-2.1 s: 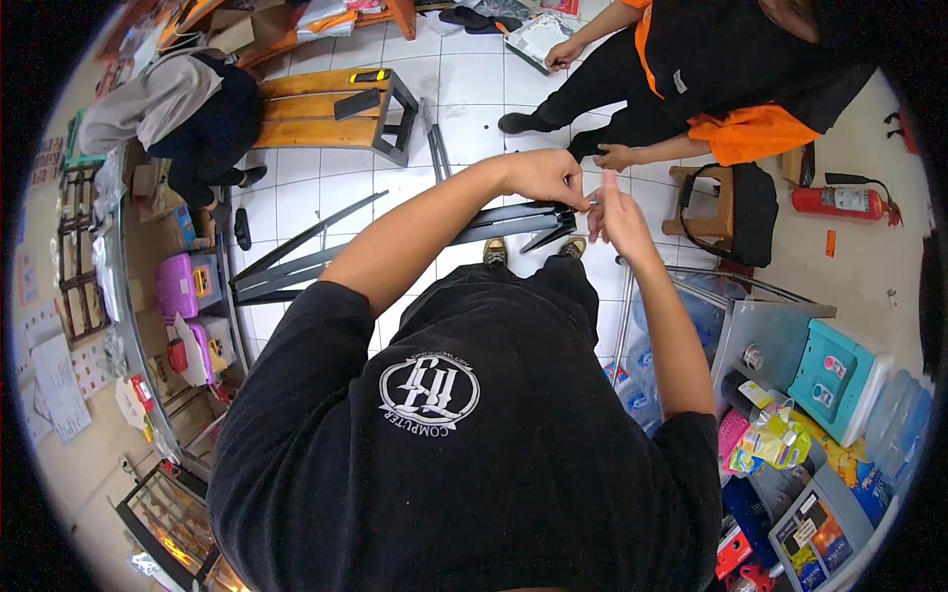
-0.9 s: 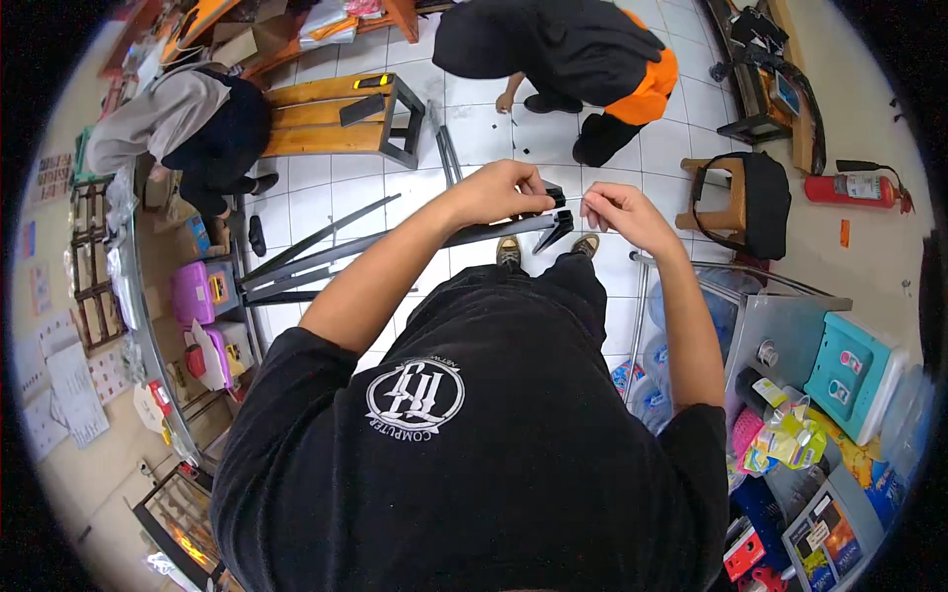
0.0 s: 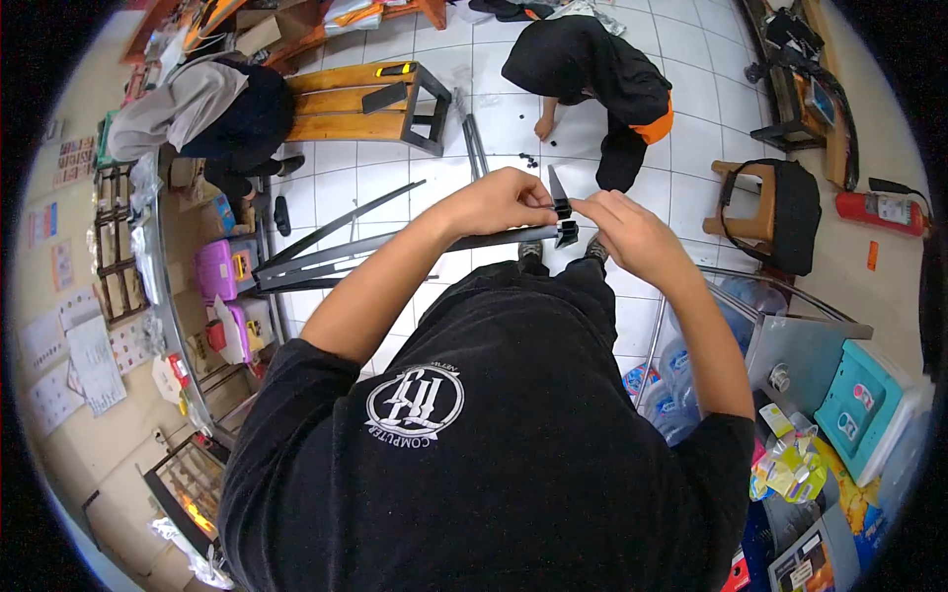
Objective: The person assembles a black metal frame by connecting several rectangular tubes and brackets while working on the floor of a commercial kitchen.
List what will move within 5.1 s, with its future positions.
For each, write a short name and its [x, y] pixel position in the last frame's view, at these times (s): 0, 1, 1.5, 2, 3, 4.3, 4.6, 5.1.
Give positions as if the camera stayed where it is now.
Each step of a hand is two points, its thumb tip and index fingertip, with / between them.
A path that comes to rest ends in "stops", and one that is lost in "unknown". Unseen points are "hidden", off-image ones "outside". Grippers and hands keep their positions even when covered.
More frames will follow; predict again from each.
black metal tube frame: [407, 246] [401, 252] [401, 250] [394, 256] [406, 247] [399, 261] stops
silver hex key: [576, 207] [575, 212] [574, 215] [580, 217] [593, 209] [583, 230] stops
left hand: [555, 220]/[544, 213] [550, 227]/[538, 227] [551, 225]/[539, 224] [555, 229]/[536, 230] [579, 229]/[563, 225] [563, 240]/[549, 239] [558, 244]/[546, 243] [558, 234]/[548, 237]
right hand: [602, 232]/[578, 203] [579, 206]/[579, 184] [574, 220]/[582, 210] [579, 206]/[576, 193] [598, 200]/[597, 203] [596, 233]/[590, 233] [589, 223]/[586, 239] [605, 237]/[590, 221]

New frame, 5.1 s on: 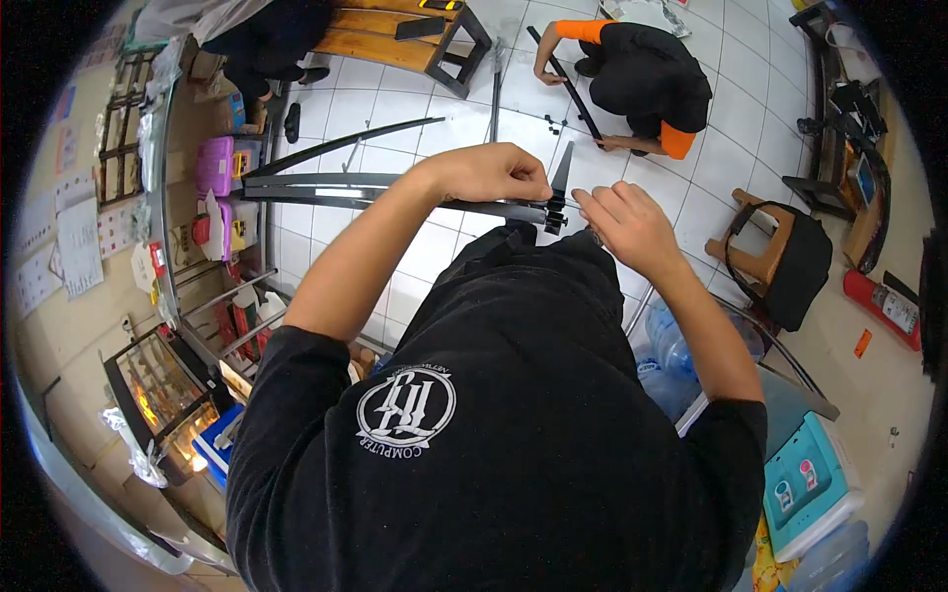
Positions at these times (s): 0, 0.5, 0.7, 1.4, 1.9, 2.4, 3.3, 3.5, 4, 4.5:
black metal tube frame: [378, 189] [378, 191] [377, 194] [369, 200] [367, 201] [363, 201] [370, 202] [366, 197] [364, 195] [435, 209]
silver hex key: [575, 206] [576, 206] [582, 219] [572, 230] [573, 232] [568, 233] [548, 234] [572, 222] [583, 205] [538, 208]
left hand: [546, 200]/[537, 201] [552, 207]/[544, 204] [546, 214]/[539, 208] [523, 230]/[522, 223] [524, 231]/[523, 224] [518, 232]/[521, 222] [516, 250]/[500, 240] [514, 240]/[497, 232] [521, 228]/[505, 219] [516, 232]/[501, 215]
right hand: [595, 219]/[584, 198] [583, 218]/[578, 191] [574, 217]/[579, 168] [532, 252]/[537, 193] [531, 253]/[539, 196] [532, 249]/[535, 196] [568, 249]/[563, 231] [594, 240]/[587, 223] [585, 212]/[569, 212] [551, 206]/[534, 211]

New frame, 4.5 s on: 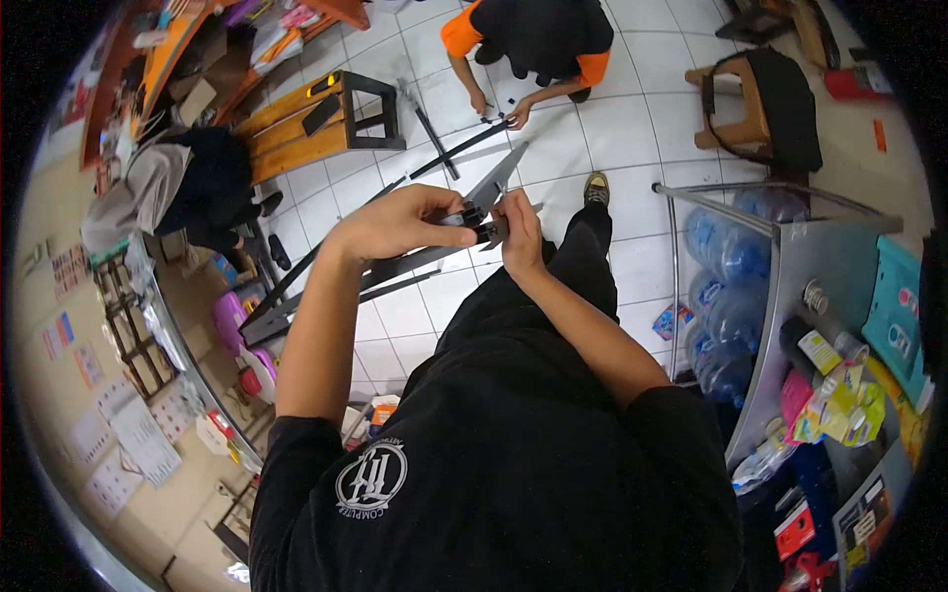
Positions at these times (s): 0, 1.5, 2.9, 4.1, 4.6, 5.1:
black metal tube frame: [388, 268] [391, 282] [400, 279] [394, 289] [343, 314] [363, 308]
silver hex key: [501, 207] [510, 202] [545, 218] [530, 244] [545, 249] hidden
left hand: [475, 244]/[455, 236] [500, 196]/[494, 207] [453, 211]/[453, 194] [505, 261]/[494, 272] [516, 267]/[488, 235] [549, 278]/[545, 247]
right hand: [510, 197]/[500, 211] [498, 222]/[485, 234] [549, 226]/[547, 222] [554, 254]/[558, 246] [528, 218]/[567, 249] [561, 205]/[544, 234]

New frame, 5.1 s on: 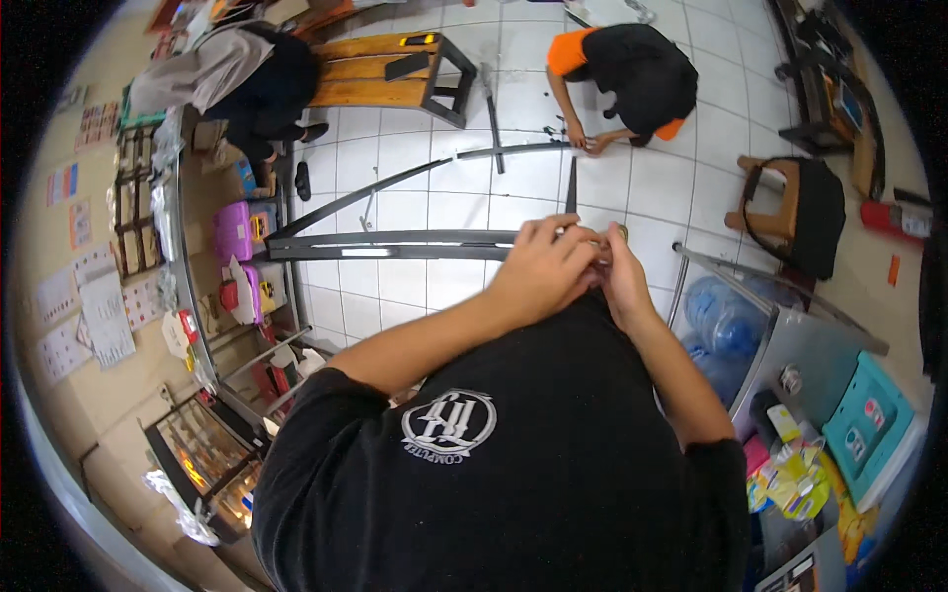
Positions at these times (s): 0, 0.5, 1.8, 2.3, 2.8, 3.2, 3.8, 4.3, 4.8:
black metal tube frame: [415, 246] [422, 265] [433, 305] [434, 308] [426, 304] [426, 307] [425, 294] [427, 304] [542, 247]
left hand: [587, 278]/[597, 250] [596, 291]/[595, 273] [620, 319]/[612, 299] [611, 309]/[604, 292] [618, 309]/[607, 289] [610, 307]/[602, 291] [607, 296]/[600, 276] [599, 309]/[596, 284] [555, 319]/[549, 281]
right hand: [613, 224]/[590, 243] [620, 299]/[618, 272] [627, 315]/[632, 326] [624, 319]/[640, 310] [626, 283]/[636, 306] [637, 275]/[639, 285] [629, 308]/[625, 326] [641, 317]/[645, 337] [610, 187]/[614, 191]

